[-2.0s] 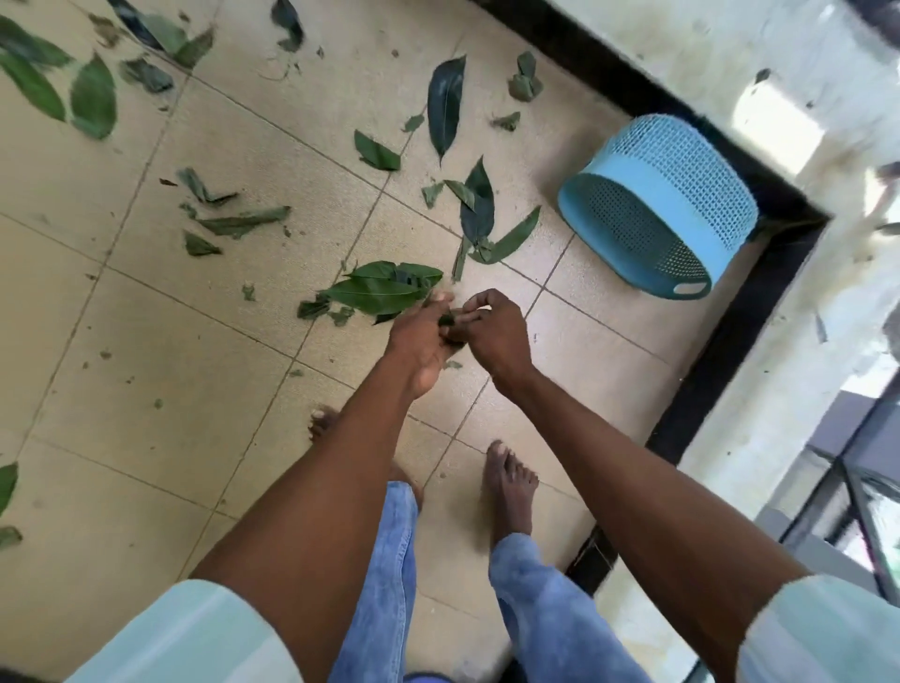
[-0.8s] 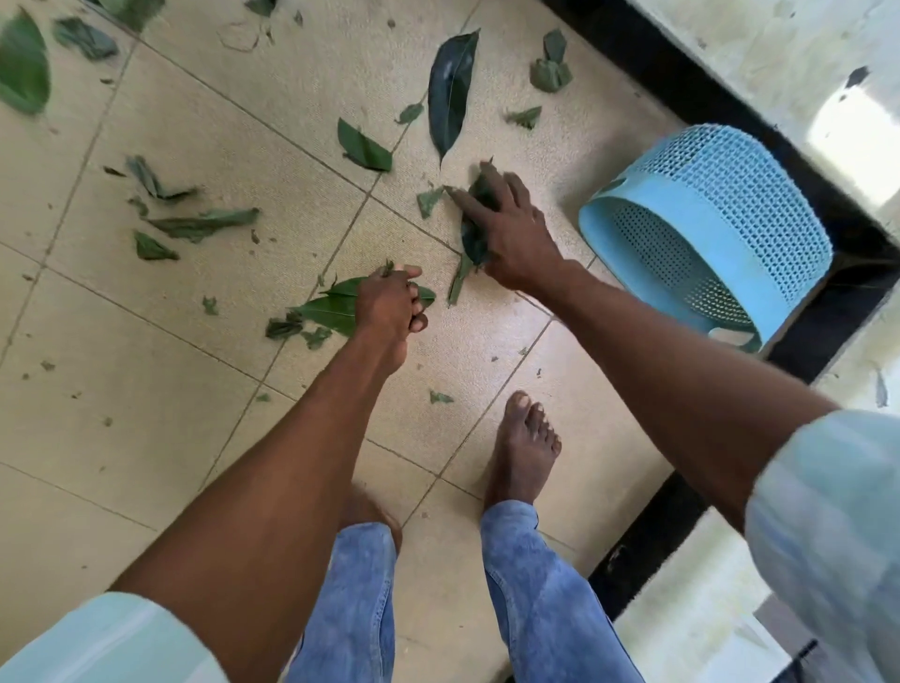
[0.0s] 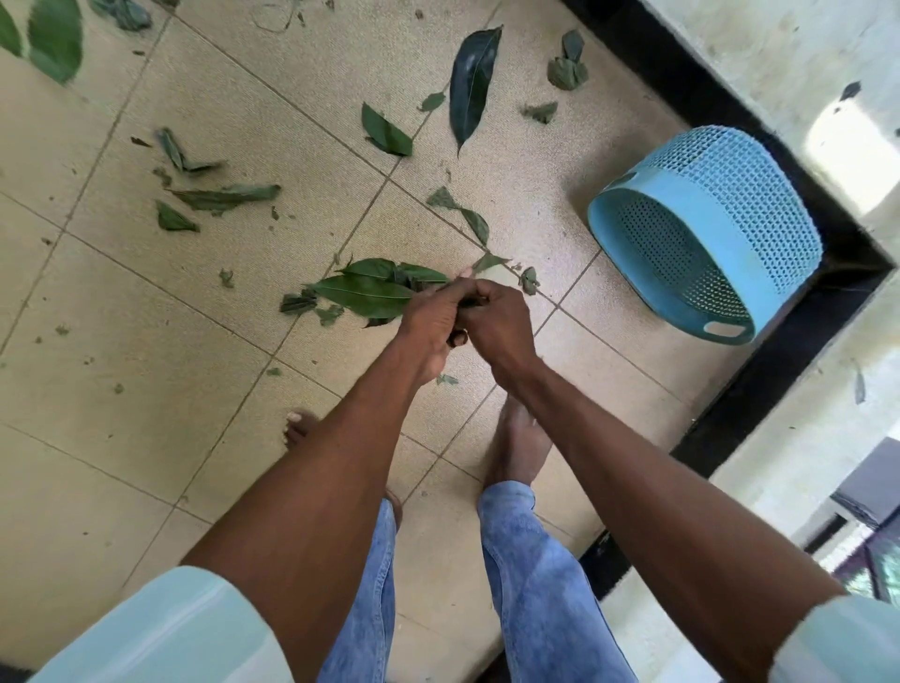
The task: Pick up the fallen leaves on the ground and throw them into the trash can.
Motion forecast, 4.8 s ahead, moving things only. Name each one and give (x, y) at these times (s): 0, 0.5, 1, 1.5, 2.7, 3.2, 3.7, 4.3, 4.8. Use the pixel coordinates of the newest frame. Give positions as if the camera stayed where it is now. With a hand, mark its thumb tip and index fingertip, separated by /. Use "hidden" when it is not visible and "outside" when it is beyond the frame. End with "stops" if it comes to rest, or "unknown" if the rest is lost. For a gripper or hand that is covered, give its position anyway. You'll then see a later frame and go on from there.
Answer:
bunch of green leaves: (456, 331) (398, 311) (418, 328) (414, 329) (350, 336) (318, 372) (341, 364) (320, 397) (296, 413)
long green leaf: (363, 294) (363, 294) (363, 294) (363, 294) (363, 294) (364, 287) (378, 295) (382, 298) (355, 395)
left hand: (476, 278)/(476, 294) (396, 306)/(396, 296) (416, 320)/(424, 312) (413, 309)/(421, 310) (356, 330)/(355, 321) (322, 360)/(325, 355) (364, 361)/(364, 349) (320, 388)/(315, 390) (294, 403)/(286, 410)
right hand: (454, 317)/(448, 303) (473, 293)/(471, 277) (513, 301)/(507, 293) (461, 317)/(475, 303) (428, 291)/(414, 284) (404, 320)/(392, 318) (359, 402)/(353, 397) (398, 321)/(380, 296) (357, 388)/(368, 385)

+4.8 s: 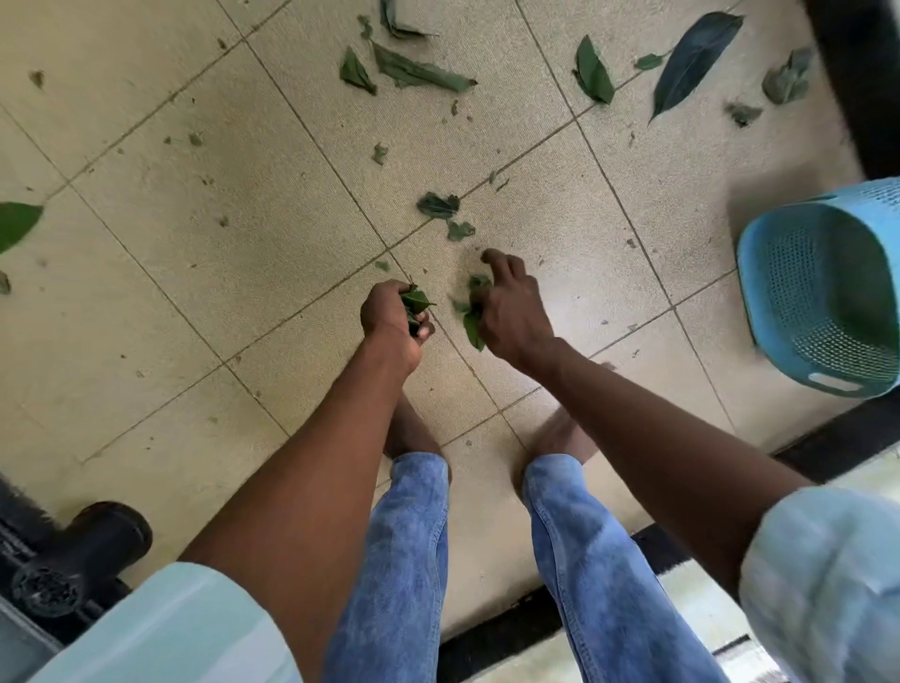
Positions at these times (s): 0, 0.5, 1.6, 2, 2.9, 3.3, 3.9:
bunch of green leaves: (415, 306) (388, 297) (609, 235) (673, 126) (632, 58) (640, 82) (655, 89)
large dark leaf: (695, 62) (695, 62) (695, 62) (695, 62) (688, 55) (684, 76) (668, 118)
long green leaf: (474, 313) (446, 272) hidden hidden hidden hidden hidden
left hand: (414, 297)/(410, 298) (385, 288)/(383, 289) (615, 187)/(639, 197) (689, 126)/(695, 82) (640, 50)/(639, 32) (648, 71)/(645, 56) (667, 76)/(669, 60)
right hand: (473, 309)/(479, 311) (439, 257)/(452, 262) (616, 236)/(617, 223) (698, 129)/(720, 100) (712, 53)/outside (692, 95)/(685, 93) (714, 110)/(701, 87)

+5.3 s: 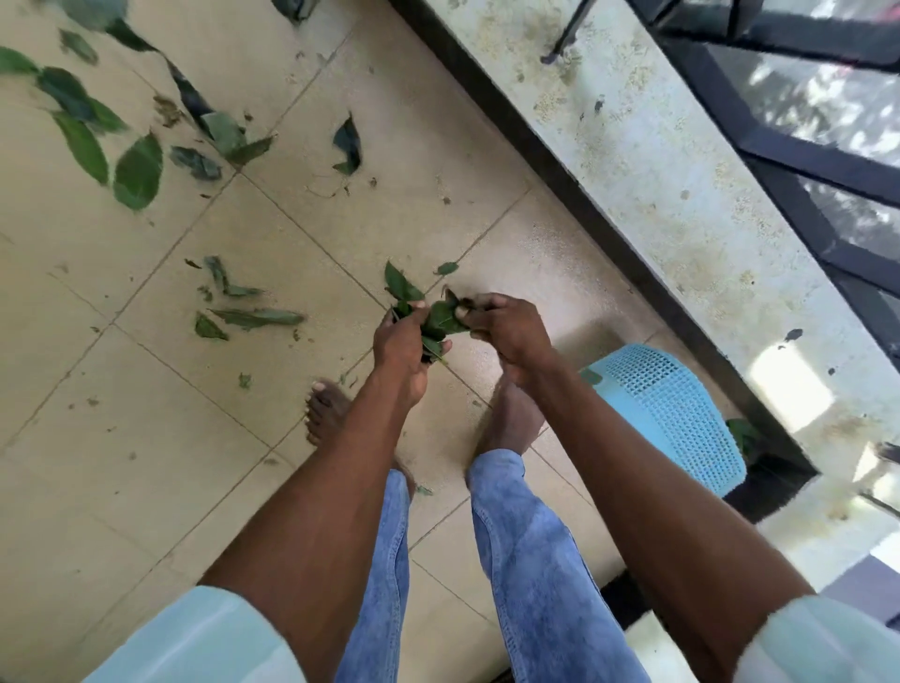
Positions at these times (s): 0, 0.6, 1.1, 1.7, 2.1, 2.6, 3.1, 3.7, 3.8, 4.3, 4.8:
bunch of green leaves: (429, 331) (344, 336) (339, 341) (309, 369) (246, 386) (182, 416) (217, 390) (194, 392) (196, 400) (186, 421) (188, 445)
small folded green leaf: (399, 283) (399, 283) (399, 283) (386, 301) (255, 357) hidden hidden hidden hidden hidden hidden
long curled leaf: (257, 318) (257, 318) (257, 318) (257, 318) (257, 318) (257, 318) (258, 316) (238, 333) (249, 336) hidden hidden
left hand: (428, 306)/(430, 306) (359, 330)/(351, 317) (351, 337)/(348, 323) (322, 364)/(314, 349) (239, 362)/(234, 360) (195, 403)/(180, 399) (222, 379)/(213, 371) (205, 378)/(191, 375) (206, 387)/(192, 385) (192, 406)/(181, 404) (195, 430)/(183, 429)
right hand: (457, 318)/(462, 307) (375, 328)/(377, 304) (449, 288)/(442, 281) (393, 314)/(382, 309) (248, 368)/(253, 364) (195, 381)/(191, 370) (290, 345)/(263, 330) (235, 333)/(231, 329) (245, 335)/(236, 332) (200, 347)/(201, 346) (233, 390)/(204, 386)

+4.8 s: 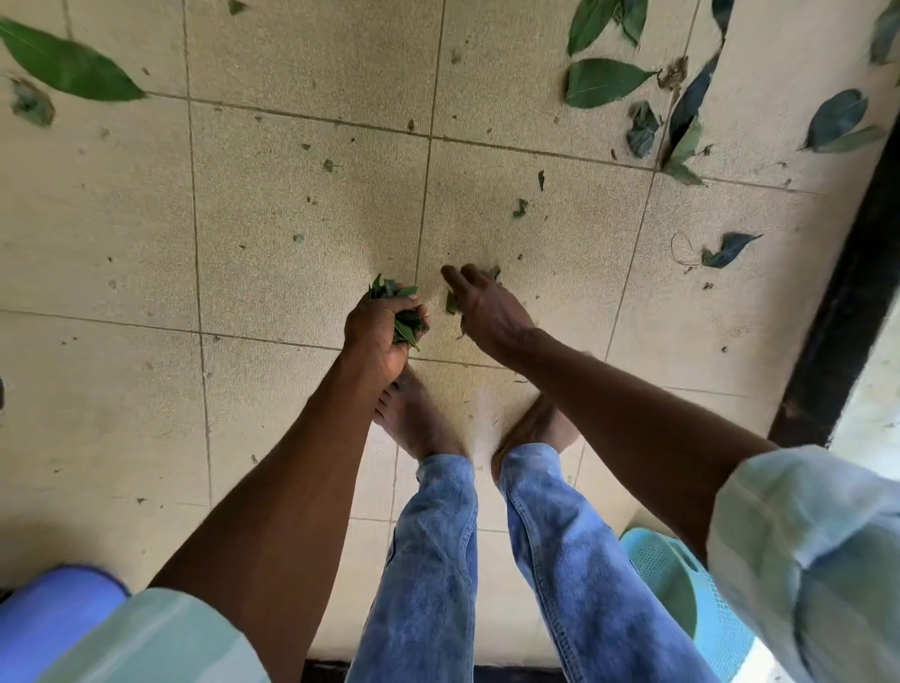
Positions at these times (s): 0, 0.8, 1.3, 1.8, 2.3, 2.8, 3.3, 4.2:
bunch of green leaves: (401, 310) (405, 327) (433, 333) (524, 300) (552, 264) (491, 277) (415, 279) (373, 326)
small dark twisted leaf: (730, 249) (730, 249) (730, 249) (730, 249) (736, 248) (629, 280) hidden hidden
left hand: (420, 305)/(411, 294) (423, 328)/(414, 319) (455, 333)/(448, 313) (582, 278)/(583, 276) (626, 265)/(630, 245) (555, 276)/(556, 257) (451, 272)/(444, 257) (337, 412)/(269, 333)
right hand: (468, 305)/(446, 273) (484, 323)/(474, 317) (538, 304)/(544, 286) (567, 289)/(572, 277) (697, 257)/(738, 244) (647, 296)/(636, 277) (500, 231)/(488, 225) (494, 369)/(531, 333)

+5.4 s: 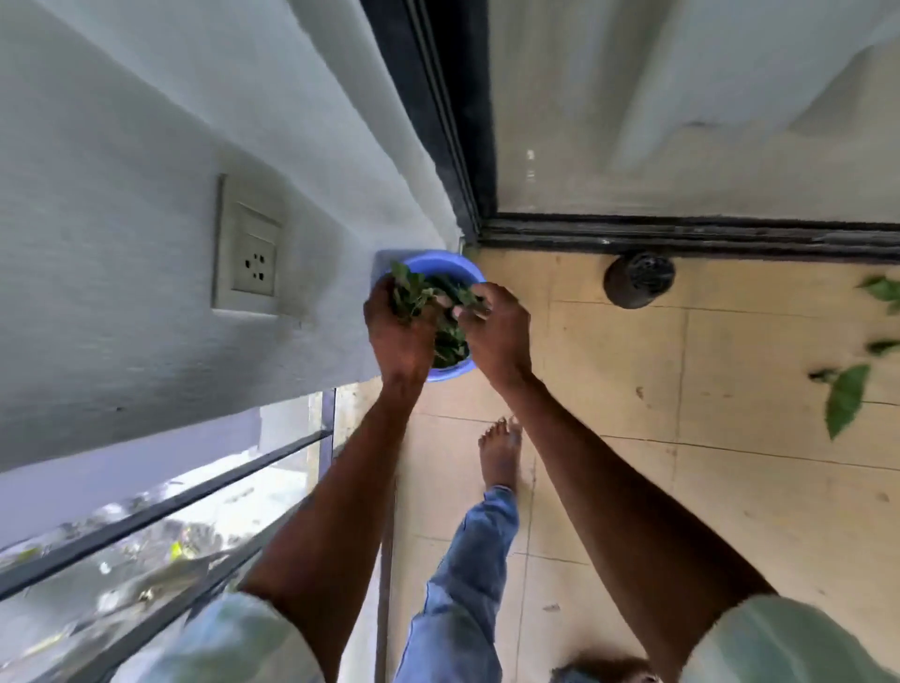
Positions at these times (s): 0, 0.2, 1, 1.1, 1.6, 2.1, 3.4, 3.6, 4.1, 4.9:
left hand: (439, 304)/(410, 289) (429, 310)/(400, 302) outside outside outside outside outside outside outside outside
right hand: (462, 307)/(471, 290) (463, 335)/(468, 315) outside outside outside outside outside outside outside outside

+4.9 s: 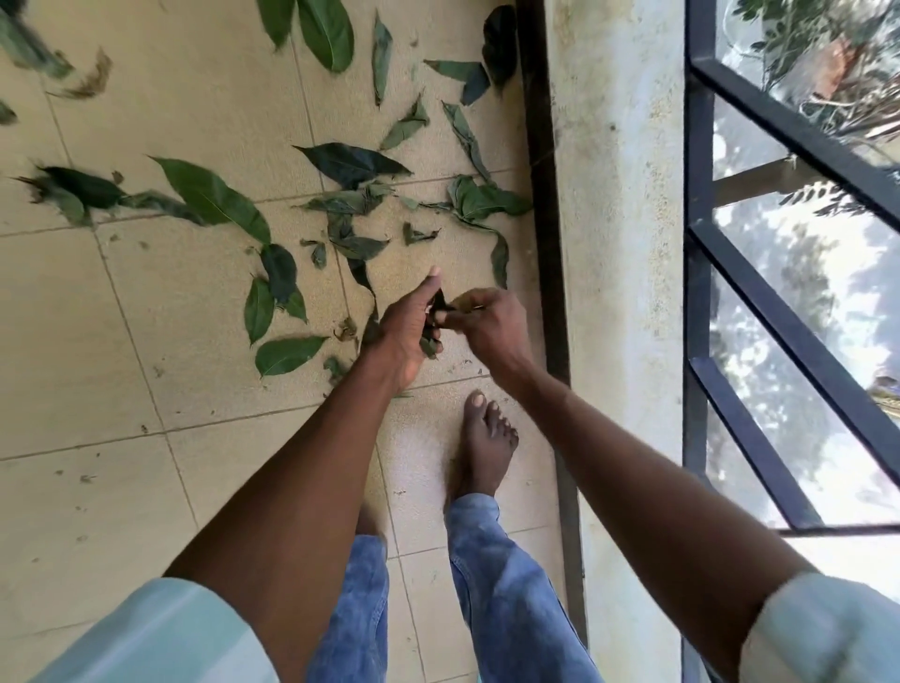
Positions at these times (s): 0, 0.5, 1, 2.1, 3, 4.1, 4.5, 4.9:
handful of leaves: (432, 324) (382, 305) (379, 304) (359, 323) (293, 450) (327, 475) (269, 464) (282, 465)
broad green leaf: (288, 355) (288, 355) (288, 355) (288, 355) (288, 355) (288, 355) (288, 355) (301, 392)
left hand: (442, 275)/(448, 303) (384, 297)/(396, 289) (381, 295)/(391, 289) (363, 309)/(370, 301) (302, 433)/(300, 440) (324, 438)/(338, 450) (275, 448)/(266, 447) (285, 451)/(281, 448)
right hand: (442, 315)/(448, 319) (497, 274)/(485, 215) (487, 242)/(483, 243) (458, 278)/(452, 265) (362, 420)/(358, 412) (328, 474)/(331, 471) (336, 391)/(353, 337) (348, 420)/(330, 405)

